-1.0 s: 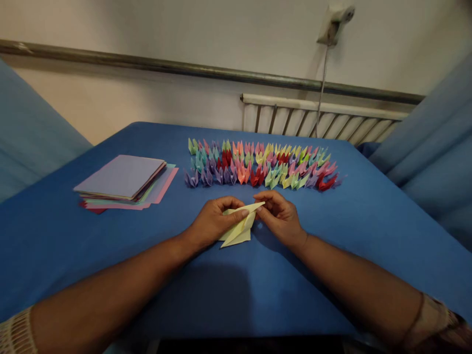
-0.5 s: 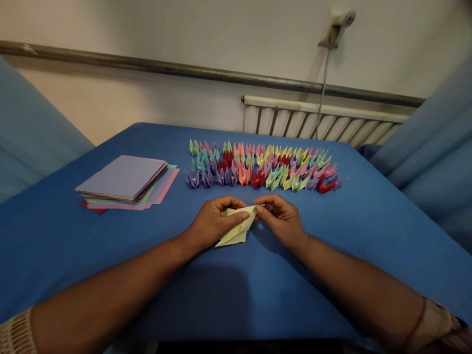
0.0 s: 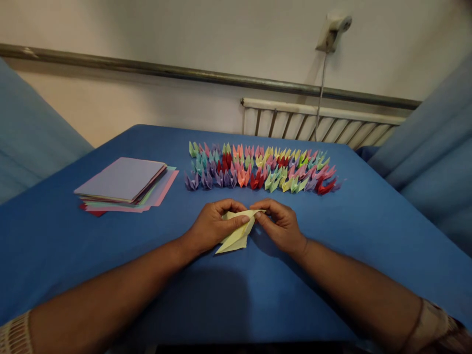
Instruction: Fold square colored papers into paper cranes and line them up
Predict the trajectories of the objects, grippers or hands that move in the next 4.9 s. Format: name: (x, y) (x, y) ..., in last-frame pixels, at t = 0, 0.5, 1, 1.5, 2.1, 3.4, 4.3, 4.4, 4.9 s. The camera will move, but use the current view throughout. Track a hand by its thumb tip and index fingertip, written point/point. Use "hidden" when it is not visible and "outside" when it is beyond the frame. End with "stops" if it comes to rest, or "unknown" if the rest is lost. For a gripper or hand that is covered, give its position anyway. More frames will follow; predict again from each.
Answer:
pale yellow folded paper: (237, 232) (237, 232) (237, 232) (238, 231) (242, 222) (245, 217) (243, 223) stops
left hand: (251, 219)/(247, 216) (250, 215)/(248, 215) (251, 214)/(249, 218) (249, 211)/(246, 223) (250, 216)/(247, 210) (249, 214)/(245, 210) (241, 203)/(237, 204) (242, 203)/(238, 201) (236, 200)/(236, 203)
right hand: (257, 214)/(251, 210) (257, 211)/(258, 209) (255, 213)/(256, 211) (252, 213)/(254, 214) (246, 216)/(253, 214) (239, 229)/(241, 224) (241, 234)/(244, 232) stops

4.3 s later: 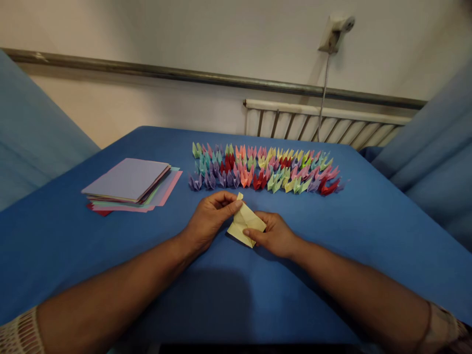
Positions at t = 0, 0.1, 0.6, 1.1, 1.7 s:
pale yellow folded paper: (246, 223) (245, 223) (245, 224) (245, 222) (245, 244)
left hand: (244, 203)/(240, 204) (245, 203)/(241, 201) (239, 200)/(239, 203) (248, 207)/(243, 207) (255, 216)/(252, 224)
right hand: (243, 234)/(247, 232) (244, 234)/(247, 232) (242, 235)/(248, 235) (241, 233)/(244, 229) (256, 210)/(253, 213)

